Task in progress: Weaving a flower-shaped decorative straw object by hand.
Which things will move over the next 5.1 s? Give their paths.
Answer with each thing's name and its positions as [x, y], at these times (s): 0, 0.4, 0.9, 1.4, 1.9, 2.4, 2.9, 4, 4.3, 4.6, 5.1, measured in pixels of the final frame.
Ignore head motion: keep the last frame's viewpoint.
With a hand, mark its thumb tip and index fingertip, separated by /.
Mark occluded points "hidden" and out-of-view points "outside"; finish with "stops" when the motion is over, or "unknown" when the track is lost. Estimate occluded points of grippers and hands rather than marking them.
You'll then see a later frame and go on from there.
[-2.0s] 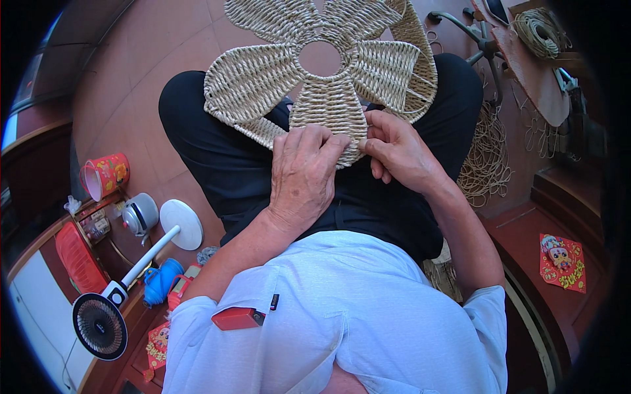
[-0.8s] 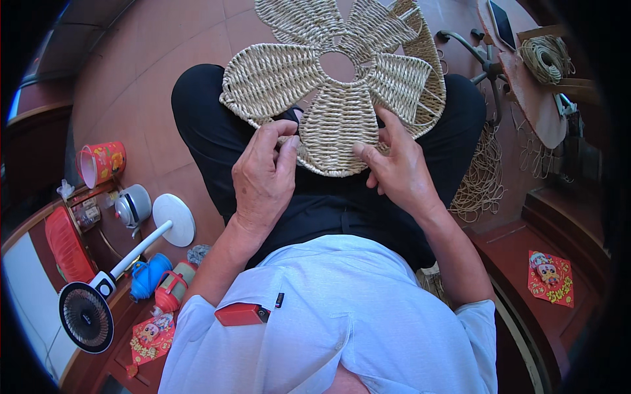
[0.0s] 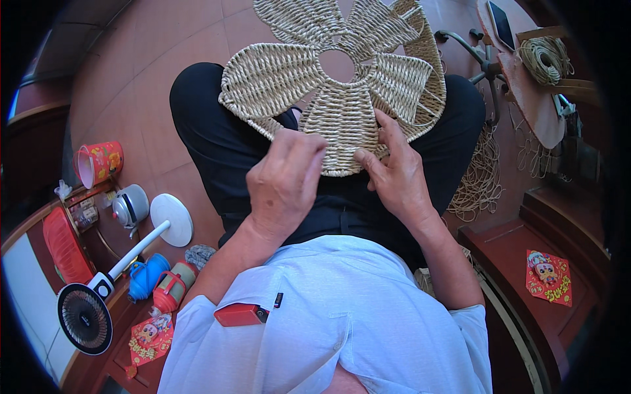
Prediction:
left hand: [316, 150]/[318, 144] [338, 155]/[337, 147] [336, 151]/[332, 142] [337, 151]/[331, 144] [325, 181]/[341, 149] [325, 183]/[341, 147] [323, 159]/[329, 139] [309, 129]/[305, 109] [313, 131]/[313, 106] [312, 136]/[313, 114] [316, 131]/[318, 113]
right hand: [359, 152]/[376, 110] [358, 155]/[353, 132] [353, 155]/[348, 133] [345, 148]/[347, 136] [345, 147]/[350, 133] [347, 146]/[351, 134] [348, 148]/[351, 138] [364, 125]/[360, 110] [355, 134]/[352, 118] [350, 136]/[350, 122] [364, 122]/[359, 107]

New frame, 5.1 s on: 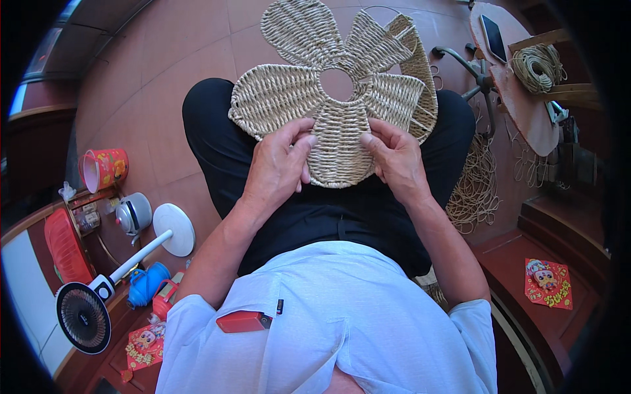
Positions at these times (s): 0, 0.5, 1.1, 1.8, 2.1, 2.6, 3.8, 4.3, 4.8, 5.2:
flower-shaped woven straw basket: [338, 103] [338, 104] [337, 99] [342, 83] [328, 106] [325, 120] [309, 89] [327, 98] stops
left hand: [316, 145]/[319, 128] [310, 146]/[312, 132] [287, 169]/[288, 175] [243, 87]/[234, 102] [232, 58]/[221, 66] [241, 73]/[230, 80] [221, 58]/[211, 72] [180, 59]/[190, 68] [175, 58]/[186, 68] [181, 61]/[193, 71]
right hand: [361, 137]/[356, 123] [367, 149]/[364, 132] [414, 90]/[415, 73] [388, 104]/[390, 99] [352, 138]/[355, 126] [349, 149]/[350, 141] [331, 133]/[336, 129] [460, 161]/[460, 156] [414, 170]/[420, 160] [421, 168]/[423, 164]

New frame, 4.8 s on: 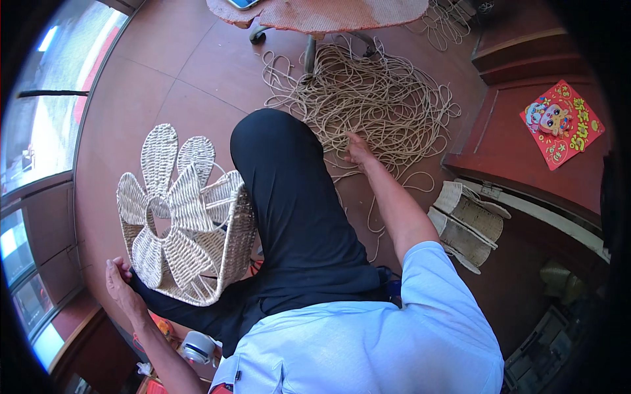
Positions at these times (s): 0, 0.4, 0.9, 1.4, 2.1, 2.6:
long strand of straw rope: [351, 138] [355, 139] [281, 191] [289, 247] [265, 252] [236, 303]
left hand: [108, 262]/[119, 258] [111, 263]/[123, 259] [269, 276]/[259, 238] [216, 316]/[214, 312] [113, 353]/[117, 352] [247, 322]/[228, 269]
right hand: [346, 149]/[346, 133] [348, 141]/[351, 135] [288, 223]/[287, 196] [387, 123]/[393, 118] [466, 79]/[465, 78] [224, 291]/[214, 290]

